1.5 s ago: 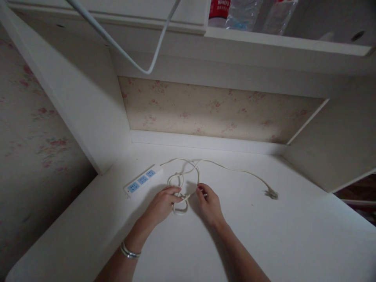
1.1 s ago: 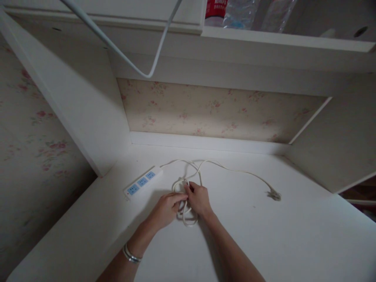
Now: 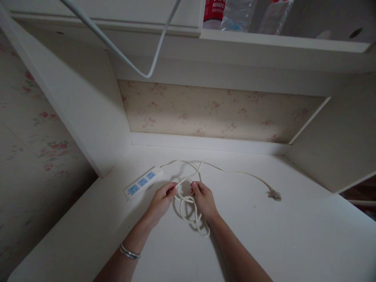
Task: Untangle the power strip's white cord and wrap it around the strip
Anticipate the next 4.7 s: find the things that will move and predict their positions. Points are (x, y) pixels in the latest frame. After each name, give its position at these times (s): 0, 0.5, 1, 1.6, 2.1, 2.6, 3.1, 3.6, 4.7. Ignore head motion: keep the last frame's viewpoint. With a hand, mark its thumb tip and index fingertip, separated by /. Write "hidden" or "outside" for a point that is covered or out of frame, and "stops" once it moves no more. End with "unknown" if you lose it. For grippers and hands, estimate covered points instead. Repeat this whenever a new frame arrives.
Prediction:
white power strip with cord: (184, 198) (185, 197) (189, 197) (190, 195) (188, 192) stops
left hand: (178, 189)/(180, 185) (179, 192)/(183, 189) (184, 203)/(185, 203) (185, 200)/(184, 204) (178, 189)/(185, 191) (170, 187)/(177, 179) (167, 190)/(175, 183) (169, 190)/(172, 176) (178, 197)/(179, 195)
right hand: (194, 183)/(191, 191) (196, 181)/(191, 191) (199, 181)/(195, 189) (200, 179)/(195, 188) (198, 180)/(194, 189) (199, 180)/(196, 189) (201, 179)/(198, 187) (201, 178)/(200, 180) (201, 178)/(197, 177)

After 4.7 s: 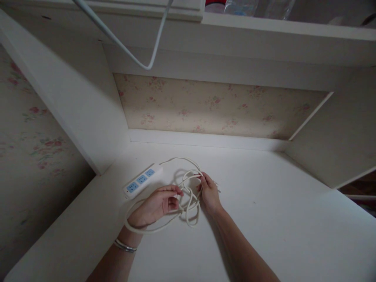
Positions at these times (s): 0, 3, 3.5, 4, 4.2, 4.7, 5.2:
white power strip with cord: (186, 190) (184, 194) (205, 181) (199, 183) (194, 183) (182, 182) (181, 182)
left hand: (177, 195)/(179, 193) (147, 178)/(150, 181) (170, 182)/(173, 180) (196, 209)/(200, 196) (194, 202)/(195, 195) (178, 183)/(176, 184) (172, 185)/(171, 182)
right hand: (201, 175)/(197, 174) (199, 182)/(195, 180) (222, 173)/(222, 172) (216, 174)/(214, 173) (209, 176)/(208, 174) (199, 181)/(195, 179) (198, 185)/(193, 180)

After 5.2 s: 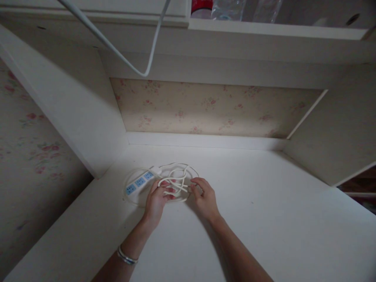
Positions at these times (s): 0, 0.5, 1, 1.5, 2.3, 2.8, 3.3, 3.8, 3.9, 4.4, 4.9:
white power strip with cord: (177, 183) (176, 183) (177, 183) (177, 183) (181, 187) (177, 185) (177, 185) (179, 186) (178, 187) (170, 183) (172, 178)
left hand: (169, 187)/(168, 184) (172, 184)/(170, 182) (179, 189)/(176, 182) (166, 179)/(166, 179) (167, 181)/(169, 182) (161, 180)/(161, 184) (164, 181)/(164, 189) (167, 183)/(168, 190) (166, 182)/(166, 189) (155, 177)/(157, 185) (156, 177)/(157, 183)
right hand: (194, 186)/(190, 181) (186, 190)/(185, 190) (190, 188)/(189, 191) (224, 171)/(221, 179) (235, 172)/(233, 189) (237, 174)/(236, 191) unknown

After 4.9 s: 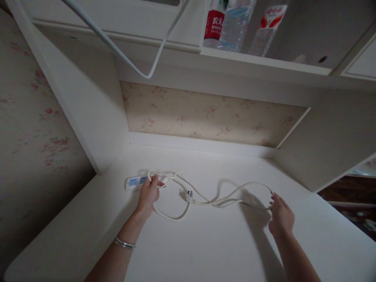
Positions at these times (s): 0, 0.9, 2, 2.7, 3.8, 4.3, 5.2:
white power strip with cord: (173, 177) (172, 179) (174, 178) (174, 178) (179, 185) (180, 180) (182, 181)
left hand: (159, 175)/(159, 181) (161, 174)/(163, 175) (162, 175)/(167, 175) (168, 178)/(167, 179) (183, 196)/(177, 206) (159, 177)/(163, 183) (163, 184)/(173, 184)
right hand: (275, 195)/(272, 194) (224, 185)/(223, 184) (204, 180)/(202, 178) (184, 187)/(181, 184) (195, 179)/(191, 182) (203, 177)/(202, 179) unknown

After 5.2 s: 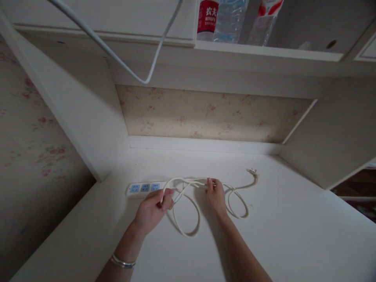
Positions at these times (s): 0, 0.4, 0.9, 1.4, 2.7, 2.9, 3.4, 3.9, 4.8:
white power strip with cord: (183, 186) (183, 186) (177, 190) (186, 193) (182, 192) (182, 189) (186, 193) (188, 194) (191, 191)
left hand: (163, 190)/(174, 190) (160, 187)/(180, 215) (176, 197)/(181, 195) (168, 192)/(171, 185) (191, 200)/(192, 188) (190, 196)/(189, 185) (160, 177)/(160, 176) (141, 179)/(143, 175) (181, 183)/(182, 183)

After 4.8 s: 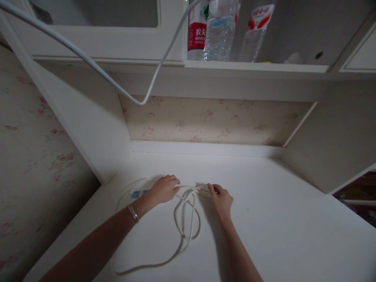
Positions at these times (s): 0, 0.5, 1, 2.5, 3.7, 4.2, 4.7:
white power strip with cord: (188, 195) (191, 189) (185, 190) (176, 211) (177, 193) (178, 192) (183, 198)
left hand: (179, 187)/(180, 188) (182, 177)/(185, 179) (177, 169)/(179, 171) (204, 157)/(203, 149) (165, 186)/(171, 182) (176, 180)/(178, 183) (183, 180)/(186, 179)

